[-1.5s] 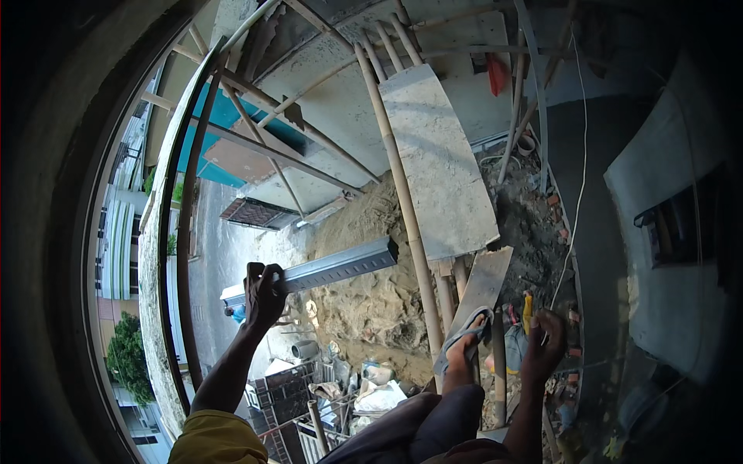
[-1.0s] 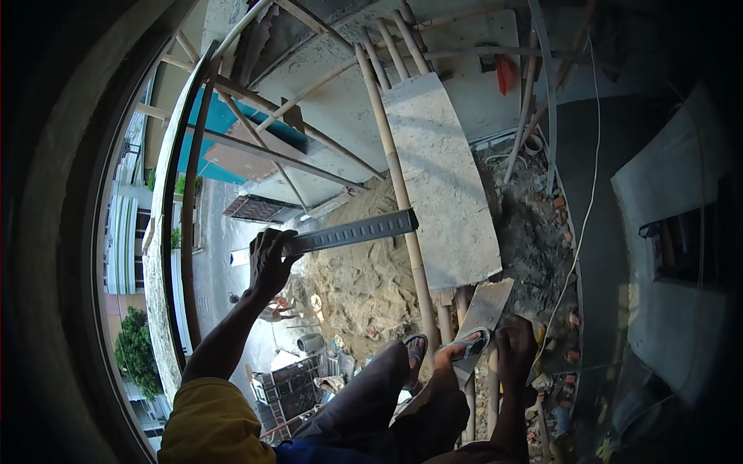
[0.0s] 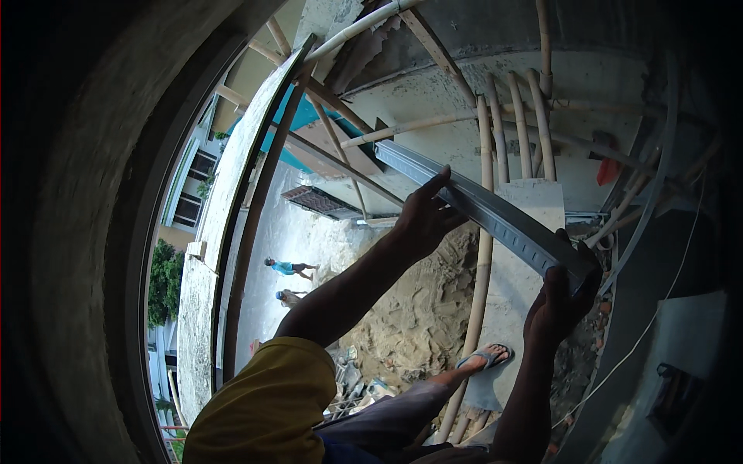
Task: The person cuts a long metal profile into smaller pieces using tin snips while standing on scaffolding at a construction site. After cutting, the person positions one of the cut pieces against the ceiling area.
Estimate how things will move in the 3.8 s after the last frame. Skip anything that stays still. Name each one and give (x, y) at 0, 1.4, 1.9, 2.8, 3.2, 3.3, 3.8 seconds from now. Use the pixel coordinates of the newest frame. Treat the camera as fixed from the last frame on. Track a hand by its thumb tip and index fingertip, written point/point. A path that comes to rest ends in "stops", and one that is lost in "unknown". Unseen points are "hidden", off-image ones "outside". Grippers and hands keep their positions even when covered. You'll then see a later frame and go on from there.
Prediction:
short grey metal profile: (476, 203) (246, 22) (251, 20) outside outside outside (335, 33)
left hand: (446, 169)/(456, 183) outside (295, 4)/outside outside outside outside (293, 23)/(293, 36)
right hand: (554, 267)/(581, 241) (482, 423)/(492, 419) (488, 426)/(491, 421) (494, 402)/(501, 401) (522, 319)/(527, 317) (501, 331)/(506, 331) (495, 427)/(499, 427)

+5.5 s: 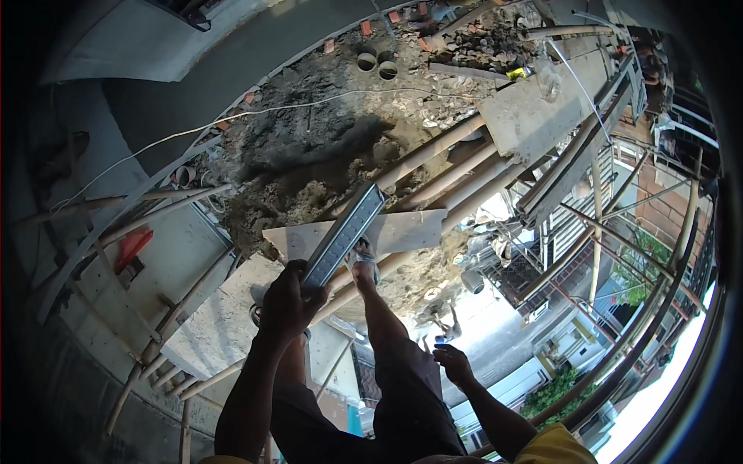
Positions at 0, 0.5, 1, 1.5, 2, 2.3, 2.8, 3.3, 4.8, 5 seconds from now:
short grey metal profile: (337, 244) (322, 269) (281, 269) (436, 178) (494, 146) (495, 132) (587, 68) (607, 49) (616, 15) (612, 20)
left hand: (327, 291)/(306, 271) (311, 308)/(291, 287) (295, 292)/(258, 276) (441, 200)/(415, 168) (506, 161)/(479, 124) (510, 146)/(478, 113) (596, 82)/(578, 54) (614, 60)/(602, 38) (623, 20)/(618, 13) (617, 22)/(612, 15)
right hand: (436, 353)/(435, 349) (428, 378)/(426, 377) (406, 378)/(406, 375) (459, 343)/(452, 342) (505, 314)/(497, 315) (549, 259)/(540, 260) (590, 200)/(582, 201) (615, 170)/(609, 171) (614, 61)/(614, 63) (609, 51)/(611, 52)

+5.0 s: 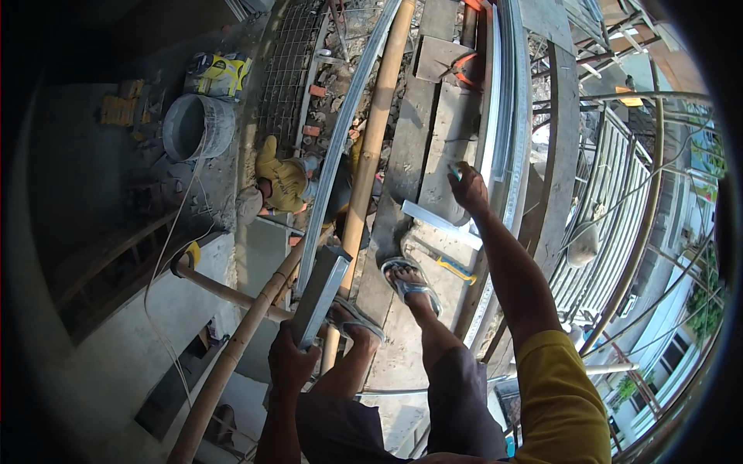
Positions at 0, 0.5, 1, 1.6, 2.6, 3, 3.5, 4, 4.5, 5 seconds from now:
short grey metal profile: (313, 307) (301, 285) (304, 279) (278, 199) (336, 156) (294, 149) (226, 166) (243, 150) (241, 153) (260, 151)
orange-handled tin snips: (461, 70) (461, 70) (458, 65) (469, 273) (396, 263) (355, 265) (357, 264) (357, 257) (366, 252) (368, 249)
left hand: (314, 346)/(295, 326) (297, 320)/(283, 299) (302, 317)/(282, 293) (289, 222)/(265, 190) (332, 157)/(335, 146) (245, 138)/(276, 123) (198, 149)/(207, 149) (229, 139)/(229, 134) (234, 142)/(235, 139) (245, 142)/(243, 138)
right hand: (450, 177)/(457, 165) (462, 80)/(467, 72) (459, 73)/(465, 69) (476, 284)/(469, 274) (408, 253)/(430, 222) (369, 245)/(390, 224) (381, 259)/(391, 247) (381, 251)/(386, 240) (389, 244)/(402, 243) (389, 237)/(405, 242)

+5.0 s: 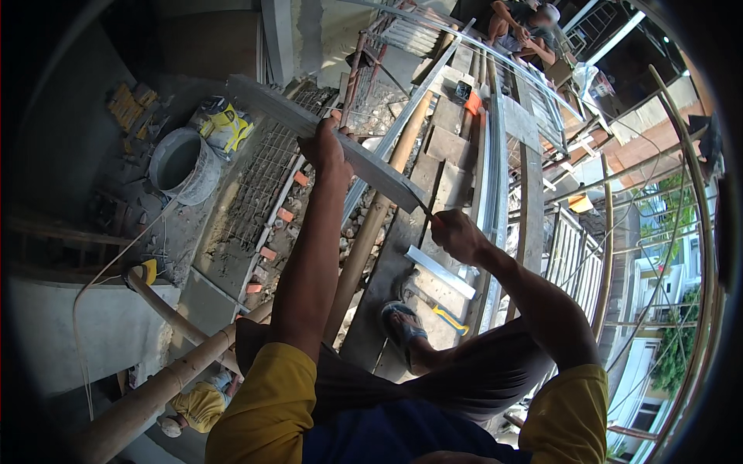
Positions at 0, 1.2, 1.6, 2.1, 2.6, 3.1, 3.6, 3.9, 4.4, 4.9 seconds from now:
short grey metal profile: (331, 137) (317, 128) (315, 134) (310, 136) (282, 141) (320, 130) (329, 135) (333, 136) (326, 155) (330, 166)
orange-handled tin snips: (431, 216) (424, 210) (419, 212) (408, 212) (420, 220) (402, 236) (396, 243) stops
left hand: (332, 118)/(316, 124) (322, 112)/(307, 111) (321, 120)/(304, 122) (309, 117)/(305, 119) (273, 117)/(275, 119) (323, 108)/(324, 110) (335, 118)/(334, 121) (339, 125)/(337, 125) (335, 142)/(331, 143) (336, 152)/(331, 152)
right hand: (434, 226)/(443, 237) (418, 226)/(429, 226) (414, 226)/(421, 226) (410, 226)/(414, 224) (426, 239)/(425, 240) (401, 250)/(405, 245) (388, 251)/(399, 260) (385, 258)/(402, 262) (386, 249)/(395, 263) (386, 259)/(401, 265)

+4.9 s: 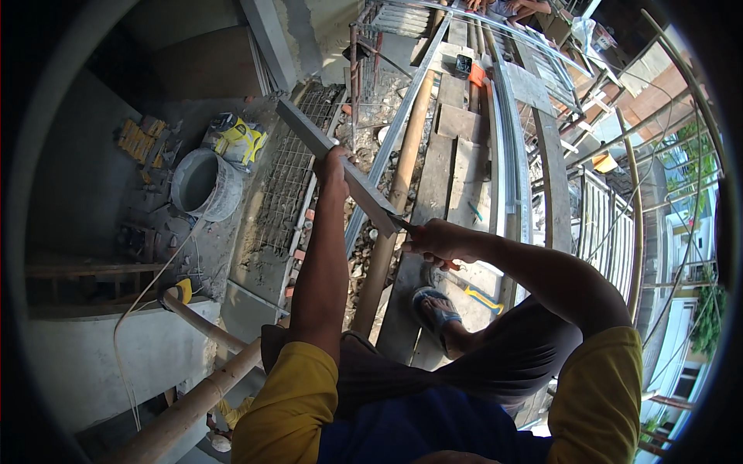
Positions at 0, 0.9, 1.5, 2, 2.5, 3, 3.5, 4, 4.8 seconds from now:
short grey metal profile: (338, 162) (342, 166) (310, 154) (308, 152) (316, 151) (311, 146) (295, 147) (297, 148) (309, 147)
orange-handled tin snips: (416, 234) (428, 202) (431, 199) (467, 190) (498, 200) (427, 208) stops
left hand: (342, 148)/(338, 149) (340, 145)/(343, 150) (293, 137)/(303, 140) (292, 137)/(301, 140) (299, 133)/(308, 137) (294, 130)/(302, 131) (273, 131)/(280, 128) (277, 131)/(282, 127) (294, 133)/(292, 123)
right hand: (404, 247)/(421, 251) (428, 215)/(439, 208) (430, 214)/(436, 218) (468, 205)/(472, 199) (497, 200)/(487, 188) (433, 227)/(402, 219) (432, 234)/(433, 219) (434, 234)/(433, 223) (420, 241)/(430, 227)

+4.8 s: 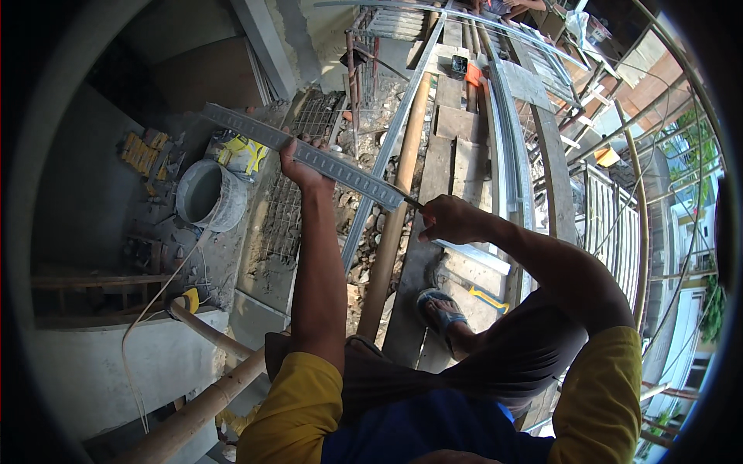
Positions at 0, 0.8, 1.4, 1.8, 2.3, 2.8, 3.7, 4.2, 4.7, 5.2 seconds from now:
short grey metal profile: (306, 153) (298, 155) (302, 155) (306, 155) (307, 155) (311, 156) (307, 153) (312, 153) (280, 160) (283, 156)
left hand: (291, 140)/(288, 131) (286, 141)/(284, 135) (288, 143)/(284, 136) (293, 143)/(288, 133) (295, 141)/(295, 136) (299, 143)/(296, 134) (290, 140)/(294, 134) (298, 140)/(301, 137) (256, 140)/(268, 139) (256, 140)/(269, 133)
right hand: (419, 241)/(429, 227) (416, 223)/(421, 219) (413, 231)/(427, 223) (409, 237)/(424, 228) (405, 236)/(425, 232) (406, 241)/(434, 233) (411, 225)/(416, 224) (407, 232)/(428, 231) (408, 230)/(424, 234) (417, 242)/(436, 237)

